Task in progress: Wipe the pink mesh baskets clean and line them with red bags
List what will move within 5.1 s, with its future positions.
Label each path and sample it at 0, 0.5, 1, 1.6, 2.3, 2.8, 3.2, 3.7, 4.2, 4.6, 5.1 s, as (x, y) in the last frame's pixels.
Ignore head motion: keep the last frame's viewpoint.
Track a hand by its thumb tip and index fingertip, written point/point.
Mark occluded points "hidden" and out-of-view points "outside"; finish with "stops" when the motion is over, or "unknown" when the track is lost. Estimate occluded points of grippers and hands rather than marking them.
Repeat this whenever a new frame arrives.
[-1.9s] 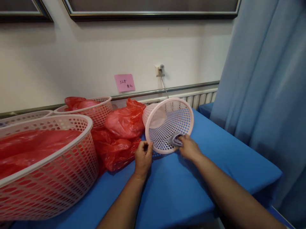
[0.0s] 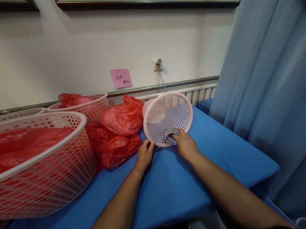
grey cleaning cloth: (171, 135) (166, 141) (164, 143) (173, 135) (176, 130) (165, 141) (176, 134) (174, 135) (174, 135) (171, 137) (165, 143)
left hand: (155, 142)/(156, 141) (153, 140)/(154, 140) (153, 141)/(154, 140) (153, 141)/(154, 141) (151, 139)/(152, 141) (163, 146)/(163, 149) (158, 140)/(158, 144) (155, 139)/(155, 144) (151, 137)/(151, 144) (158, 142)/(157, 146) (155, 140)/(155, 146)
right hand: (178, 142)/(170, 135) (168, 153)/(167, 134) (167, 146)/(167, 139) (179, 141)/(172, 134) (180, 138)/(176, 133) (170, 150)/(164, 137) (180, 144)/(175, 133) (179, 145)/(173, 134) (180, 144)/(175, 133) (178, 145)/(173, 134) (172, 151)/(164, 139)

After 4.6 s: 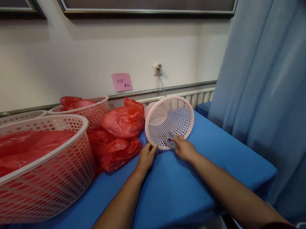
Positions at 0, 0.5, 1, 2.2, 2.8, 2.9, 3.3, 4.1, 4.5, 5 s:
grey cleaning cloth: (171, 141) (165, 146) (166, 146) (178, 136) (181, 136) (174, 140) (182, 133) (185, 131) (165, 146) (169, 142)
left hand: (158, 145)/(157, 149) (155, 143)/(155, 149) (155, 142)/(154, 147) (155, 141)/(154, 146) (155, 142)/(155, 147) (155, 142)/(154, 147) (153, 140)/(151, 145) (157, 144)/(155, 148) (155, 142)/(153, 147) (165, 149)/(163, 152)
right hand: (178, 148)/(173, 137) (172, 154)/(164, 143) (171, 154)/(165, 142) (184, 145)/(178, 135) (185, 144)/(181, 136) (180, 149)/(175, 139) (186, 144)/(182, 134) (191, 138)/(186, 131) (173, 153)/(166, 142) (174, 150)/(169, 138)

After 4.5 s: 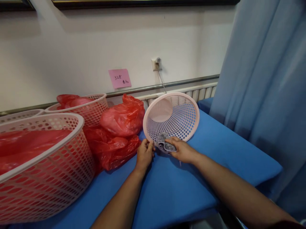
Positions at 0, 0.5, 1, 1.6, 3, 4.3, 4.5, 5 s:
grey cleaning cloth: (165, 144) (169, 139) (183, 131) (180, 133) (180, 133) (185, 127) (184, 126) (172, 138)
left hand: (154, 140)/(152, 146) (164, 147)/(162, 150) (156, 142)/(155, 147) (155, 141)/(155, 144) (159, 143)/(158, 145) (156, 141)/(154, 148) (157, 141)/(154, 148) (161, 144)/(159, 150)
right hand: (173, 151)/(165, 140) (174, 148)/(169, 136) (186, 139)/(182, 130) (184, 141)/(181, 131) (184, 141)/(181, 131) (189, 136)/(185, 126) (188, 137)/(184, 126) (179, 145)/(173, 135)

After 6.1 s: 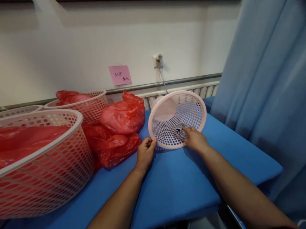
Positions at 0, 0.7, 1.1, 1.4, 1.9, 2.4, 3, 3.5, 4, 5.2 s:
small round pink mesh basket: (177, 119) (176, 120) (178, 119) (178, 119) (175, 119) (177, 117) (174, 123) (170, 121) (169, 120) (169, 117)
grey cleaning cloth: (181, 132) (188, 125) (169, 140) (175, 136) (175, 135) (142, 137) (157, 105) (182, 91) (199, 110) (158, 106)
left hand: (157, 140)/(155, 146) (155, 140)/(152, 146) (164, 145)/(161, 151) (161, 143)/(160, 144) (156, 140)/(155, 147) (155, 138)/(154, 137) (155, 142)/(156, 145) (155, 141)/(156, 145) (154, 140)/(156, 143) (157, 142)/(155, 142)
right hand: (185, 140)/(181, 131) (193, 132)/(188, 124) (175, 147)/(170, 136) (181, 143)/(175, 133) (179, 143)/(175, 134) (154, 144)/(143, 142) (168, 117)/(158, 106) (184, 104)/(186, 92) (193, 115)/(195, 111) (166, 123)/(160, 109)

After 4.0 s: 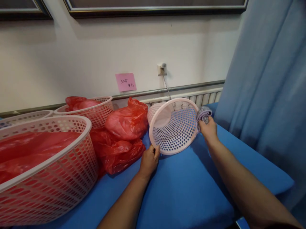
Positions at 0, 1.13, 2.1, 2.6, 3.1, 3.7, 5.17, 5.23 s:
small round pink mesh basket: (174, 125) (175, 123) (169, 122) (169, 122) (167, 122) (171, 125) (168, 123) (168, 124)
grey cleaning cloth: (204, 116) (165, 113) (192, 125) (195, 125) (190, 136) (167, 105) (193, 127) (195, 123)
right hand: (198, 121)/(200, 117) (172, 130)/(166, 116) (196, 132)/(193, 125) (198, 128)/(197, 123) (187, 140)/(189, 136) (174, 117)/(168, 104) (199, 131)/(195, 128) (199, 129)/(196, 124)

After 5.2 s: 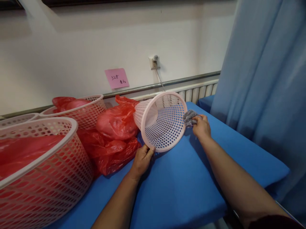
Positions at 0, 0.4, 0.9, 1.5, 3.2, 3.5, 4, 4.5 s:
small round pink mesh basket: (162, 121) (165, 125) (172, 119) (171, 118) (166, 126) (167, 125) (170, 124) (169, 122)
grey cleaning cloth: (190, 118) (192, 107) (147, 147) (161, 157) (197, 107) (159, 114) (176, 152) (189, 114)
left hand: (155, 147)/(153, 153) (163, 154)/(164, 158) (161, 155)/(162, 151) (161, 159)/(161, 151) (160, 153)/(162, 155) (161, 155)/(162, 155) (161, 155)/(162, 153) (158, 149)/(159, 150)
right hand: (194, 124)/(192, 119) (190, 113)/(194, 103) (165, 150)/(153, 150) (173, 156)/(164, 160) (193, 112)/(198, 101) (173, 129)/(160, 121) (184, 152)/(178, 155) (195, 123)/(191, 117)

